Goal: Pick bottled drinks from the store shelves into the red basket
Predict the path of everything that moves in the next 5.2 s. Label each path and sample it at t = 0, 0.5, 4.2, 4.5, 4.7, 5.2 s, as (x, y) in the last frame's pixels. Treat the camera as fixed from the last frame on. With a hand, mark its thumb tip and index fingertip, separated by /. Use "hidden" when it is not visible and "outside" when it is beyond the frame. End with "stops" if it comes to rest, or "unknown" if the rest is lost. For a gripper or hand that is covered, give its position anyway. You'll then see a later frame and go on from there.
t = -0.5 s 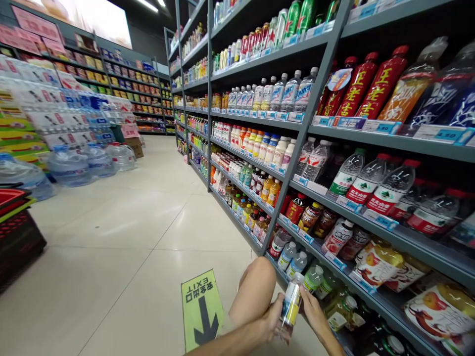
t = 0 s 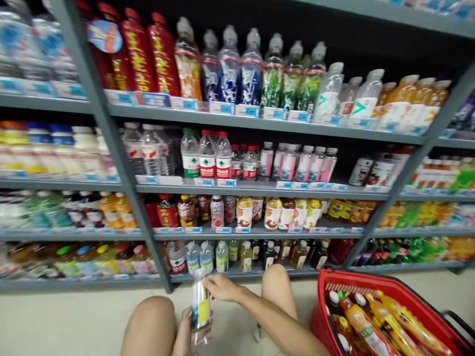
clear bottle with yellow and blue label: (200, 311) (209, 301) (366, 344) stops
left hand: (198, 308)/(203, 307) (206, 302)/(213, 294) unknown
right hand: (201, 280)/(204, 292) (207, 273)/(208, 284) (396, 337)/(399, 343) outside outside outside

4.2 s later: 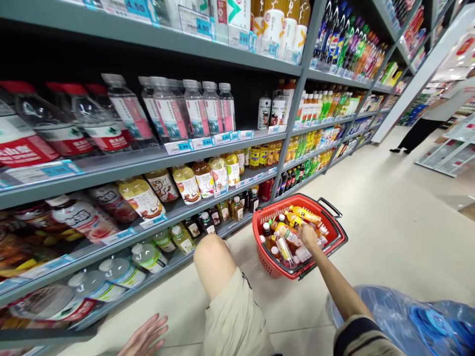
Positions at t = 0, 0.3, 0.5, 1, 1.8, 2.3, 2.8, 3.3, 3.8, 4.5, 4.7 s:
white drink bottle with green V label: (309, 250) (309, 250) (309, 251) (308, 250) (284, 233) (140, 297) (167, 244) (173, 226) (197, 175) (263, 7) (264, 35)
right hand: (300, 229)/(302, 231) (316, 238)/(320, 239) (314, 236)/(320, 238) (313, 232)/(321, 238) (284, 223)/(289, 223) (138, 265)/(152, 251) (167, 246)/(183, 192) (192, 216)/(191, 193) (202, 170)/(202, 147) (264, 13)/(270, 9) (261, 45)/(273, 32)

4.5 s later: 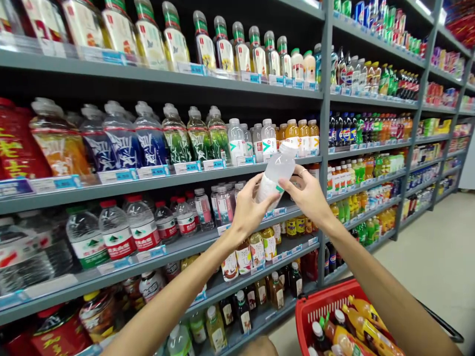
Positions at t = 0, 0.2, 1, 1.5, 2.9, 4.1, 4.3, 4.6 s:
white drink bottle with green V label: (275, 175) (288, 179) (264, 145) (277, 135) (252, 144) stops
left hand: (280, 194)/(269, 174) (282, 192)/(272, 173) (266, 95)/(253, 110) (272, 77)/(261, 111) (235, 108)/(233, 115) (238, 114)/(237, 119) stops
right hand: (276, 180)/(282, 165) (279, 179)/(287, 165) (263, 97)/(267, 102) (273, 73)/(273, 92) (249, 112)/(247, 116) (245, 117)/(247, 121) unknown

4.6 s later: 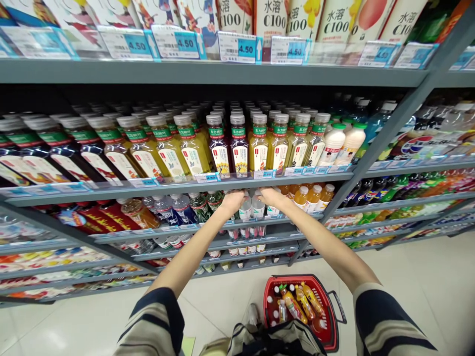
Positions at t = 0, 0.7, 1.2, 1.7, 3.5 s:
left hand: (247, 198)/(245, 193) (248, 202)/(248, 201) (243, 224)/(244, 220) (243, 220)/(244, 220) (246, 218)/(241, 217)
right hand: (256, 198)/(255, 190) (274, 196)/(281, 197) (259, 222)/(257, 219) (259, 223)/(255, 218) (279, 202)/(276, 200)

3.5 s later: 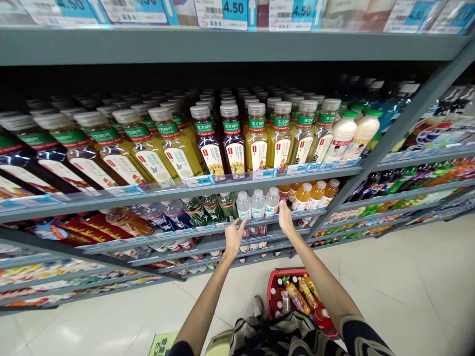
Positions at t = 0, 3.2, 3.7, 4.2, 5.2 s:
clear bottle with yellow and blue label: (286, 302) (328, 300) outside outside outside
right hand: (281, 201)/(277, 197) (318, 311)/(317, 299) (348, 314)/(334, 316) (282, 328)/(271, 313) unknown

